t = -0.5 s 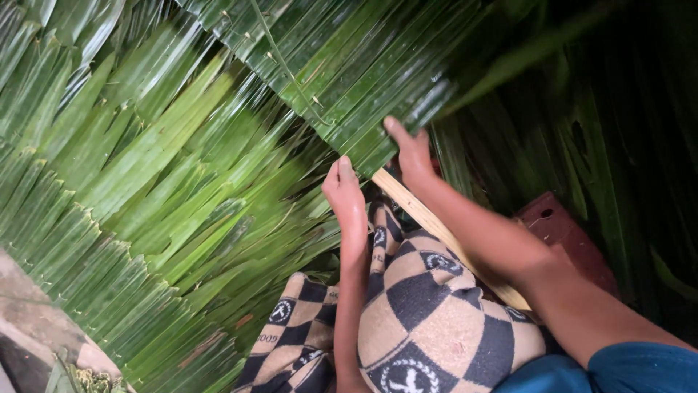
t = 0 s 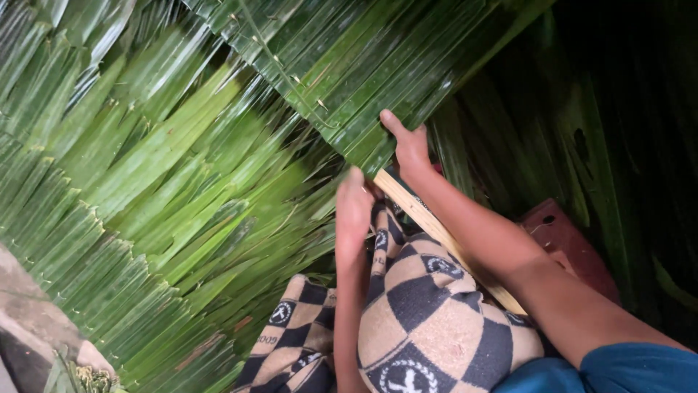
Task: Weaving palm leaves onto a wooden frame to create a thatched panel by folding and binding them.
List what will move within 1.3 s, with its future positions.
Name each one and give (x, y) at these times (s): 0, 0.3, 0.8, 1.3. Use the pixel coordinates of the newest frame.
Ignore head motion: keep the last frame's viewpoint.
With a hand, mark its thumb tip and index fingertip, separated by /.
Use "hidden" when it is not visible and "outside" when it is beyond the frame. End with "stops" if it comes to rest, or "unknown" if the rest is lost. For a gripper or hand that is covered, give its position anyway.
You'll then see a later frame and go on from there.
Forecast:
left hand: (352, 169)/(369, 170) (359, 168)/(372, 180) (332, 131)/(333, 136) (314, 148)/(313, 143)

